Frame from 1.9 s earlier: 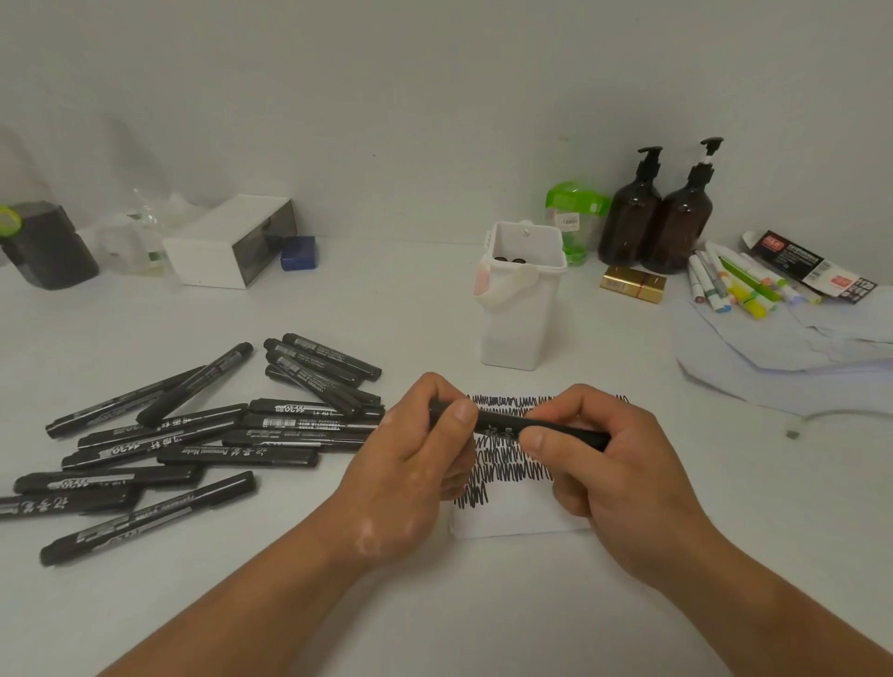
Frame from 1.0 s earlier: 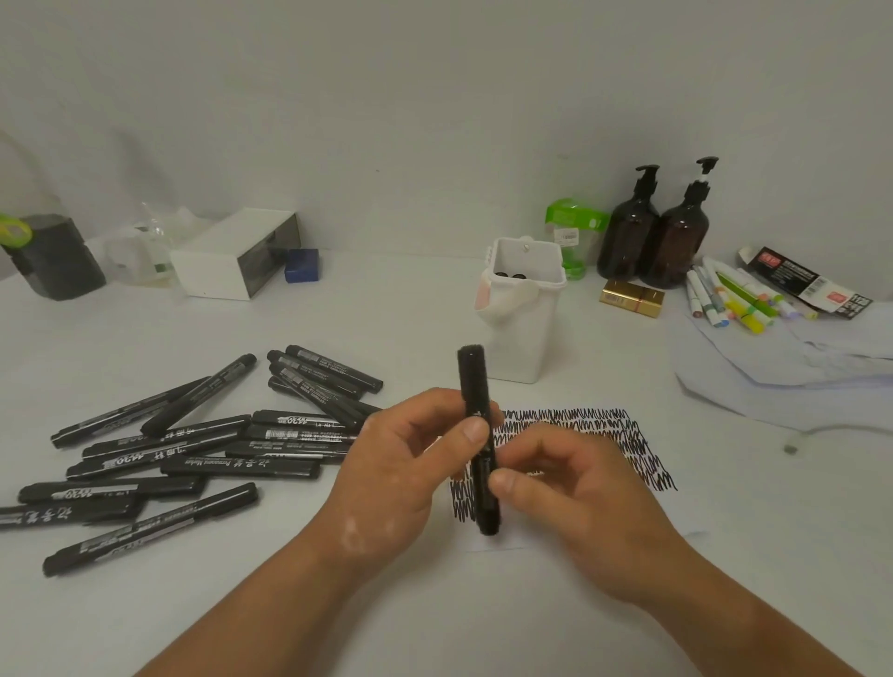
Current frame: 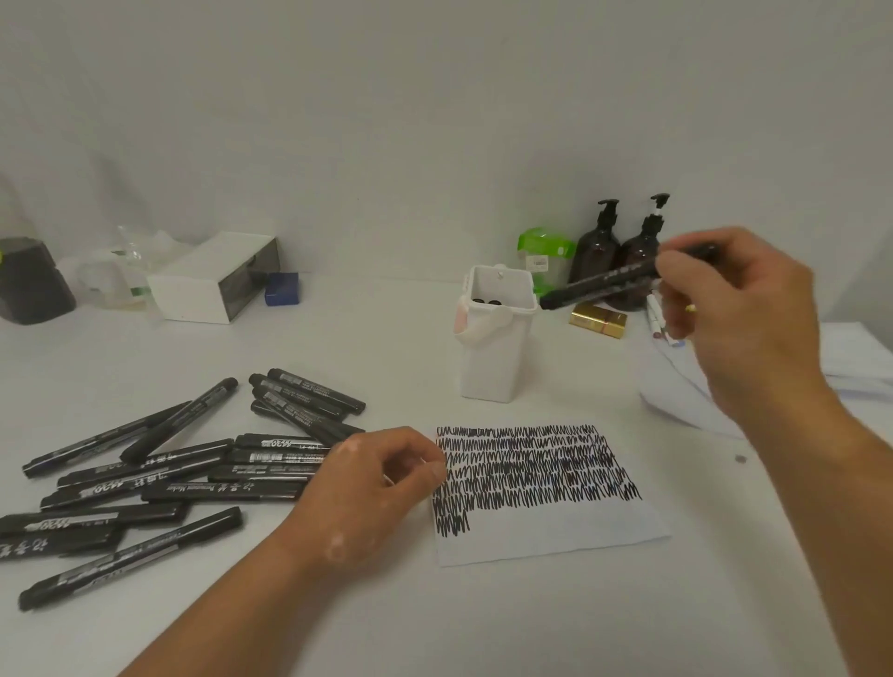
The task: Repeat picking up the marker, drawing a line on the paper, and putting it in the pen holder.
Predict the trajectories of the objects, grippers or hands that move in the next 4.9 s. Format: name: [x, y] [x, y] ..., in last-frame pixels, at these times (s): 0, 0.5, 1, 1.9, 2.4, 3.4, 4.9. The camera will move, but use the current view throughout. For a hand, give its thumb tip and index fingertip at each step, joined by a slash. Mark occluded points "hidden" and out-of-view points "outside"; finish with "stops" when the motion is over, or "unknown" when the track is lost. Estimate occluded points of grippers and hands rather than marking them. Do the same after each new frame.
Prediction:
black marker: [628, 276] [518, 286] [520, 292] [524, 304] stops
black marker: [301, 416] [301, 416] [301, 416] [301, 416] [313, 432] [487, 464] [568, 448]
left hand: [442, 464]/[444, 465] [443, 469]/[442, 473] [444, 471]/[441, 476] [449, 500]/[461, 503] [304, 434]/[339, 409] [459, 478]/[479, 455] [489, 549]/[475, 476]
right hand: [664, 254]/[659, 251] [505, 285]/[513, 285] [497, 291]/[498, 297] [523, 459]/[526, 465] [519, 464]/[524, 471] [500, 465]/[506, 451] [542, 449]/[519, 445]

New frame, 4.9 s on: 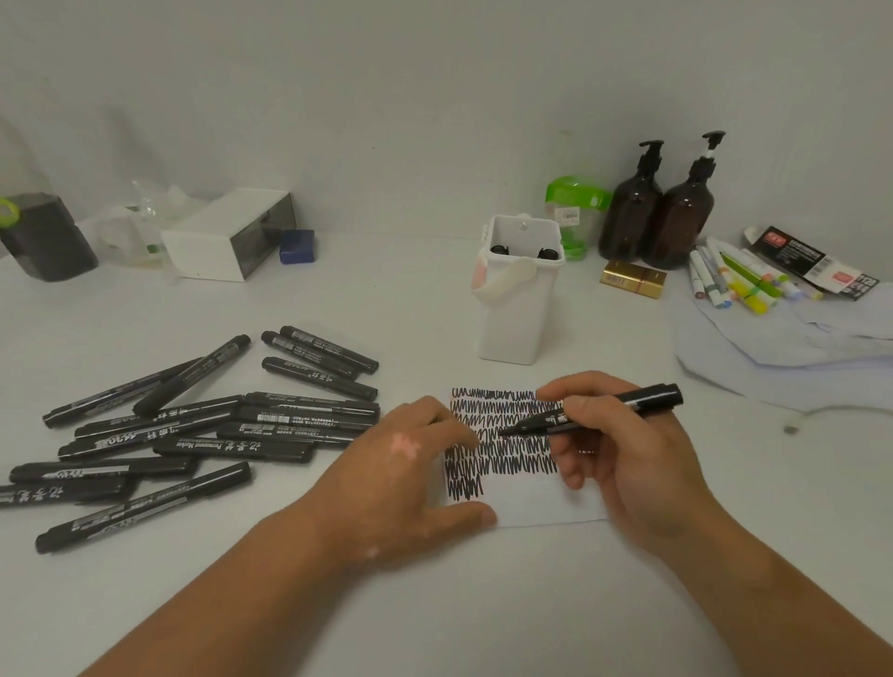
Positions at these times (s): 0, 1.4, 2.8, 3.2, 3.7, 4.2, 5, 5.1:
black marker: [593, 412] [551, 439] [531, 410] [507, 418] [510, 414] [493, 403] [496, 434] [527, 409]
left hand: [502, 515]/[490, 439] [495, 510]/[486, 438] [466, 427]/[481, 405] [448, 388]/[443, 427] [451, 388]/[437, 424] [465, 416]/[452, 401] [491, 452]/[503, 431] [478, 436]/[486, 420]
right hand: [563, 412]/[538, 408] [510, 452]/[512, 452] [548, 410]/[535, 403] [515, 427]/[520, 420] [525, 421]/[529, 423] [536, 425]/[507, 403] [517, 421]/[513, 419] [567, 387]/[558, 396]

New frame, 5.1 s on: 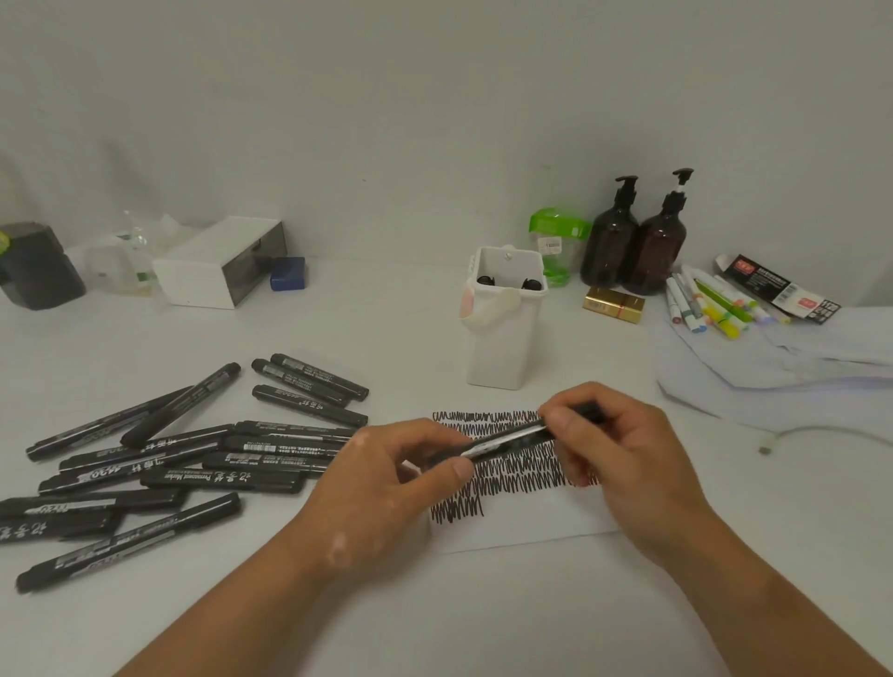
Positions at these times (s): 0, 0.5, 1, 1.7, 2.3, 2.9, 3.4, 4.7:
black marker: [513, 437] [620, 229] [513, 262] hidden hidden hidden hidden hidden
black marker: [320, 375] [320, 375] [320, 375] [320, 375] [320, 375] [338, 379] [392, 353] [528, 452]
left hand: [468, 463]/[475, 447] [453, 446]/[454, 440] [442, 442]/[445, 440] [443, 443]/[446, 439] [432, 452]/[437, 456] [361, 381]/[370, 370] [416, 311]/[427, 301] [508, 474]/[513, 479]
right hand: [551, 415]/[543, 423] [679, 164]/[676, 182] [508, 241]/[508, 249] [503, 243]/[500, 262] [541, 467]/[536, 470] [532, 468]/[532, 471] [535, 459]/[534, 461] [486, 460]/[493, 474]

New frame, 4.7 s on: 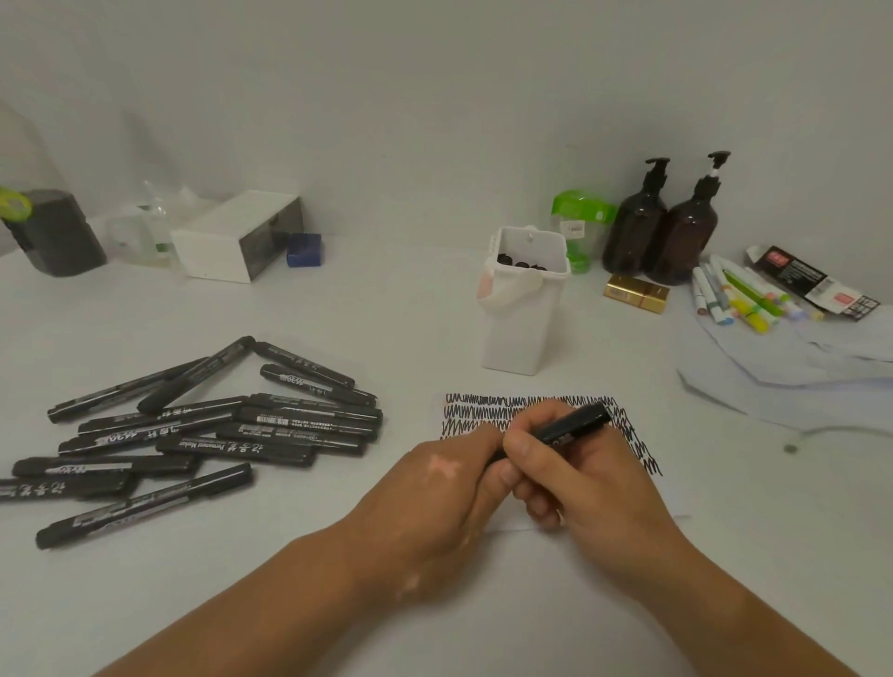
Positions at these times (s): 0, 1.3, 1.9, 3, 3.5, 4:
black marker: [544, 437] [556, 454] [561, 451] [597, 415] [591, 412] [525, 432]
left hand: [523, 458]/[527, 463] [502, 513]/[490, 438] [501, 514]/[489, 438] [438, 440]/[458, 380] [471, 446]/[474, 414] [468, 411]/[465, 427]
right hand: [502, 442]/[508, 457] [509, 461]/[517, 459] [515, 459]/[524, 460] [562, 414]/[564, 413] [582, 409]/[579, 413] [539, 439]/[529, 425]

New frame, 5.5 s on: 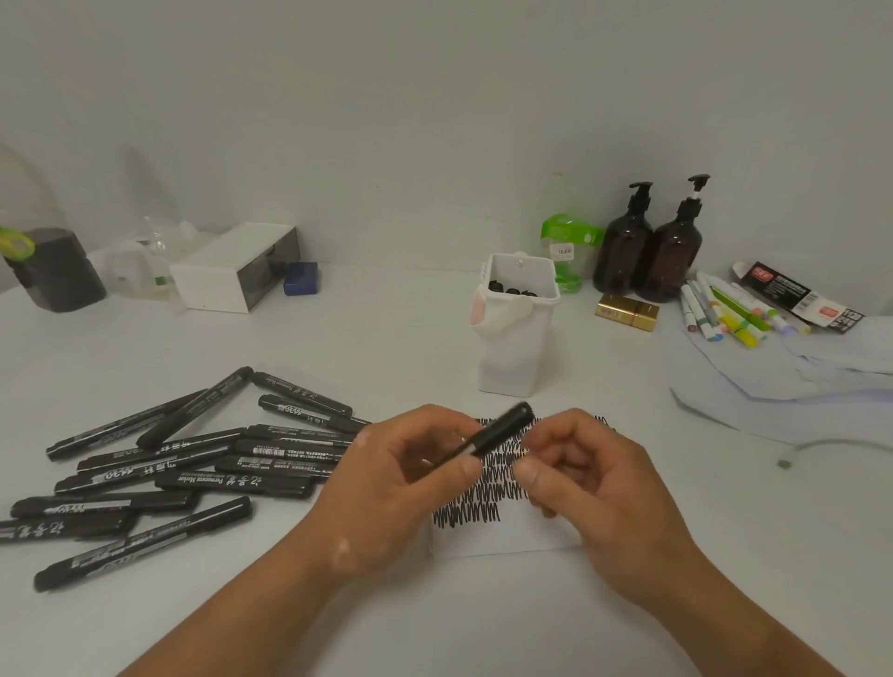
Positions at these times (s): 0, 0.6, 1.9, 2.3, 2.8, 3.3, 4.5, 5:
black marker: [474, 444] [618, 381] [529, 291] hidden hidden hidden hidden hidden
black marker: [303, 394] [303, 394] [303, 394] [303, 394] [303, 394] [305, 397] [480, 428] [504, 460]
left hand: [482, 464]/[486, 441] [455, 453]/[456, 434] [448, 449]/[453, 444] [447, 452]/[452, 449] [434, 443]/[444, 447] [280, 386]/[318, 376] [485, 437]/[483, 418] [474, 473]/[490, 457]
right hand: [524, 473]/[520, 450] [657, 376]/[648, 371] [539, 278]/[552, 302] [560, 358]/[549, 350] [528, 491]/[524, 475] [534, 484]/[531, 467] [507, 489]/[523, 448] [532, 453]/[529, 446]

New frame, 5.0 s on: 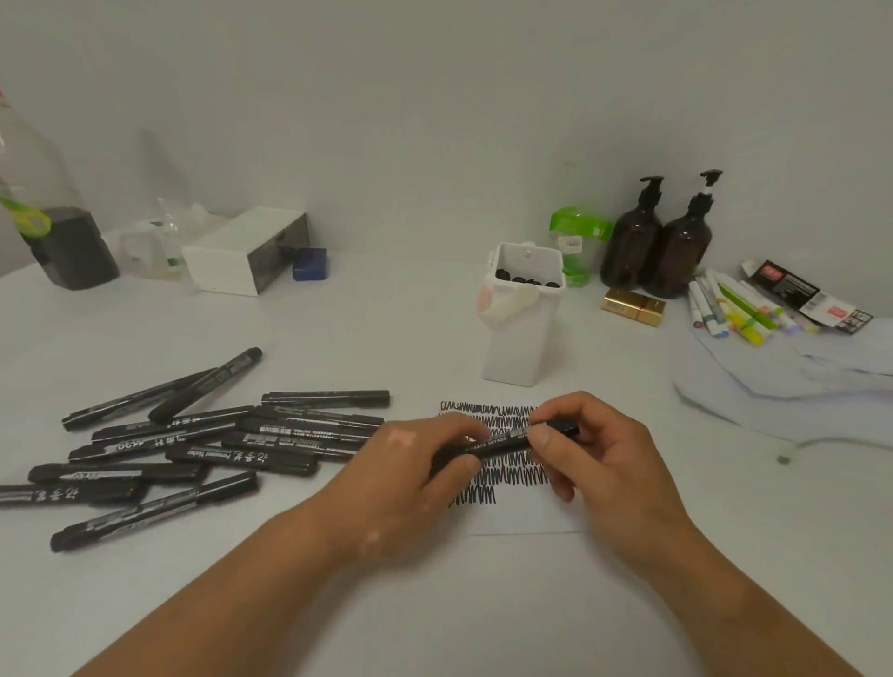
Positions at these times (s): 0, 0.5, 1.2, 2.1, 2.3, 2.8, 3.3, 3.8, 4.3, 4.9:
black marker: [505, 442] [534, 449] [544, 457] [554, 458] [550, 460] [556, 458] [561, 460] [597, 416] [574, 421] [512, 436]
left hand: [475, 455]/[492, 441] [521, 465]/[515, 477] [528, 470]/[519, 485] [503, 514]/[489, 446] [501, 512]/[492, 449] [502, 511]/[492, 448] [505, 513]/[494, 450] [451, 447]/[466, 389] [475, 455]/[483, 422] [467, 408]/[455, 436]
right hand: [533, 436]/[531, 430] [505, 444]/[516, 466] [516, 453]/[526, 468] [515, 472]/[518, 467] [510, 474]/[516, 469] [516, 474]/[521, 469] [524, 476]/[525, 471] [561, 426]/[560, 418] [571, 419]/[567, 425] [519, 444]/[526, 438]

